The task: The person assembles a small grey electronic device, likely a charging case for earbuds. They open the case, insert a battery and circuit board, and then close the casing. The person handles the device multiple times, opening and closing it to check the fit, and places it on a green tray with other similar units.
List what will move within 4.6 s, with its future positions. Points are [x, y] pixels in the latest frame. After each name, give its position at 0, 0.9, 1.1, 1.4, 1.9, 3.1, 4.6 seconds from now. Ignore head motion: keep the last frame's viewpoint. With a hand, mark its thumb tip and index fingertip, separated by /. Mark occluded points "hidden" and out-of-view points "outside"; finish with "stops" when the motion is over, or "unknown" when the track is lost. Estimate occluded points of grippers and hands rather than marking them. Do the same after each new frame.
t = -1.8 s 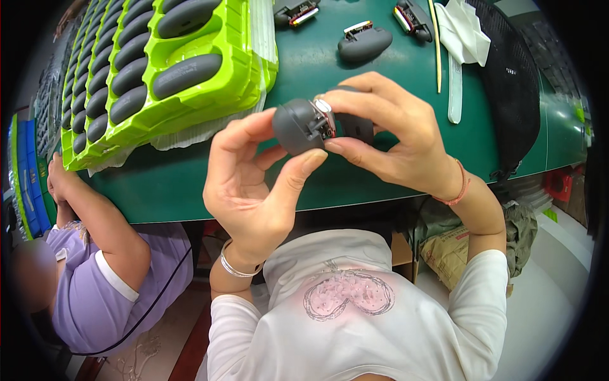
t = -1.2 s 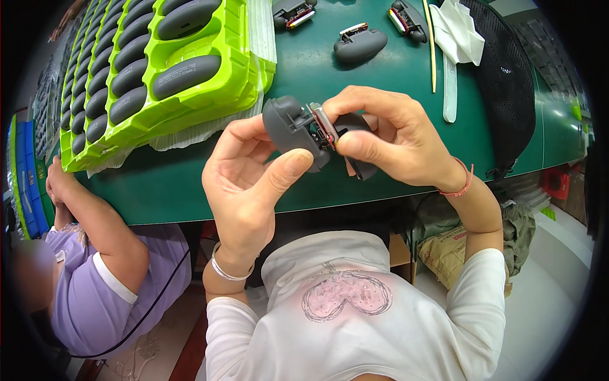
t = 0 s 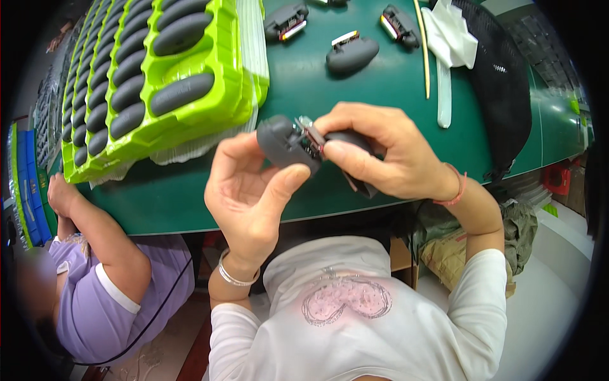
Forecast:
grey earbud charging case with lid and battery: [289, 145] [293, 141] [295, 141] [299, 147] [306, 136] [319, 127] [297, 119]
grey hollow bottom shell: [352, 158] [354, 150] [358, 153] [360, 149] [364, 142] [344, 116] [332, 111]
left hand: [301, 176]/[267, 136] [301, 165]/[279, 130] [301, 168]/[278, 130] [308, 170]/[284, 134] [315, 163]/[293, 127] [324, 155]/[305, 117] [295, 145]/[272, 105]
right hand: [330, 155]/[318, 138] [326, 162]/[318, 129] [334, 159]/[322, 144] [333, 155]/[327, 138] [335, 150]/[330, 129] [341, 141]/[327, 82] [339, 133]/[321, 62]

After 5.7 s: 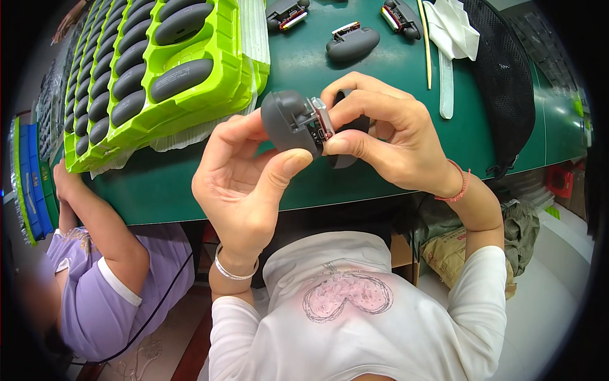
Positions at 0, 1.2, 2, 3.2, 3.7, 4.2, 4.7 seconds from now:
grey earbud charging case with lid and battery: [295, 123] [288, 122] [303, 123] [318, 104] [323, 108] [319, 138] [313, 156]
grey hollow bottom shell: [349, 128] [340, 115] [334, 115] [340, 102] hidden hidden hidden
left hand: [303, 157]/[269, 114] [287, 149]/[260, 106] [301, 147]/[283, 110] [307, 131]/[298, 87] [335, 134]/[298, 82] [314, 160]/[288, 106] [311, 178]/[285, 122]
right hand: [329, 144]/[330, 130] [334, 150]/[307, 76] [332, 144]/[300, 88] [332, 129]/[314, 66] [338, 127]/[320, 61] [329, 179]/[310, 97] [339, 207]/[306, 117]

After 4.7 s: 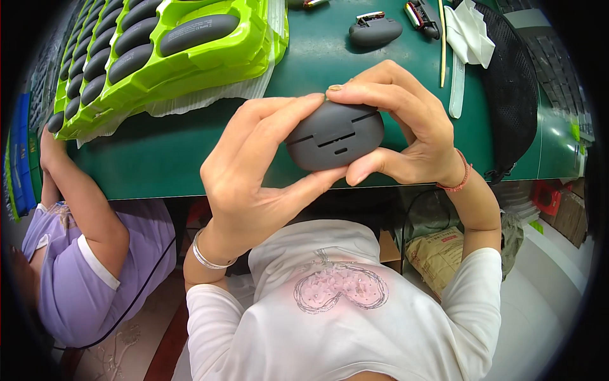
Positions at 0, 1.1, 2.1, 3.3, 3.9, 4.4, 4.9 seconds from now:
grey earbud charging case with lid and battery: [335, 134] [341, 167] [334, 128] [335, 140] [337, 116] [331, 129] [320, 122]
left hand: [326, 159]/[313, 94] [333, 188]/[329, 130] [336, 161]/[306, 98] [347, 148]/[327, 94] [323, 147]/[303, 96] [297, 118]/[296, 88] [292, 139]/[298, 116]
right hand: [354, 192]/[335, 93] [352, 214]/[343, 130] [372, 150]/[329, 73] [362, 105]/[309, 99] [350, 134]/[324, 112] [339, 157]/[318, 113] [357, 113]/[316, 119]

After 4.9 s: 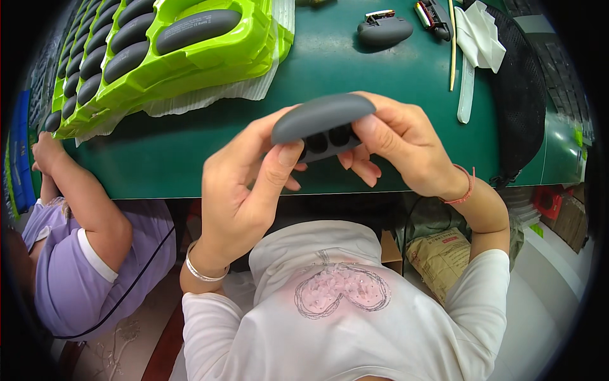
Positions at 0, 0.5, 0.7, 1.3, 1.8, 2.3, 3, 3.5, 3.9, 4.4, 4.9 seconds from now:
grey earbud charging case with lid and battery: [323, 126] [335, 105] [336, 87] [327, 103] [326, 110] [339, 103] [327, 119] [337, 135] [350, 110] [338, 124] [340, 83]
left hand: [293, 143]/[300, 118] [312, 113]/[322, 120] [286, 82]/[329, 118] [281, 107]/[317, 125] [280, 106]/[320, 133] [306, 106]/[334, 117] [298, 142]/[309, 116] [310, 145]/[320, 110] [331, 124]/[329, 84] [306, 140]/[311, 103] [277, 104]/[297, 85]
right hand: [362, 117]/[318, 121] [369, 99]/[342, 103] [378, 73]/[345, 103] [383, 75]/[339, 131] [376, 81]/[335, 128] [339, 144]/[332, 94] [353, 117]/[326, 113] [365, 144]/[329, 100] [360, 119]/[335, 85] [350, 116]/[325, 99] [352, 119]/[340, 88]

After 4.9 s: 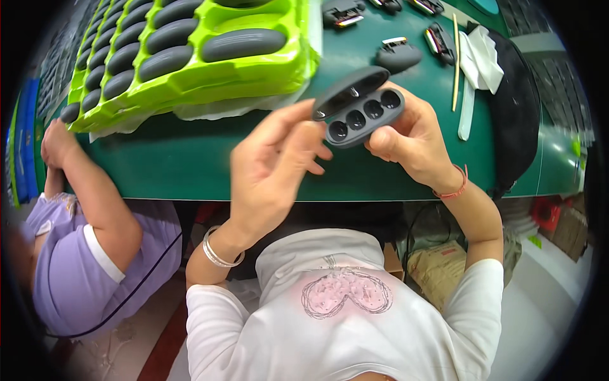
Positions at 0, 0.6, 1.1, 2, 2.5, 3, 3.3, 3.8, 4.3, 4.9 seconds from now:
grey earbud charging case with lid and battery: [359, 108] [361, 119] [363, 132] [367, 135] [358, 138] [353, 153] [345, 167] [346, 154] [349, 153] [342, 155]
left hand: [307, 123]/[319, 106] [294, 135]/[311, 97] [335, 145]/[325, 105] [343, 140]/[332, 106] [328, 179]/[306, 126] [365, 202]/[332, 131] [359, 204]/[333, 140] [352, 192]/[334, 125] [351, 200]/[328, 124] [338, 196]/[315, 129]
right hand: [368, 140]/[357, 112] [364, 154]/[354, 119] [355, 165]/[349, 130] [378, 147]/[350, 130] [386, 119]/[345, 138] [364, 161]/[342, 152] [356, 178]/[337, 141] [354, 174]/[339, 129] [354, 169]/[339, 125] [361, 157]/[333, 130]

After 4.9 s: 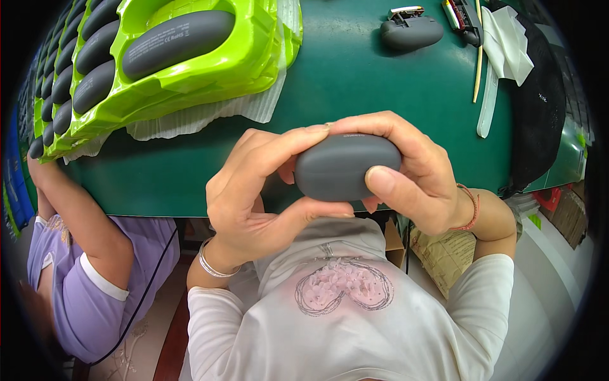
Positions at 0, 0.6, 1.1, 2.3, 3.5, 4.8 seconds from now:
grey earbud charging case with lid and battery: [347, 168] [357, 178] [374, 185] [360, 172] [361, 168] [349, 163]
left hand: [341, 210]/[310, 132] [351, 205]/[334, 147] [362, 205]/[356, 154] [349, 193]/[327, 142] [351, 188]/[324, 139] [317, 166]/[307, 133]
right hand: [374, 178]/[335, 133] [370, 159]/[354, 158] [364, 179]/[355, 166] [365, 227]/[339, 134] [365, 228]/[342, 144] [356, 204]/[332, 124]

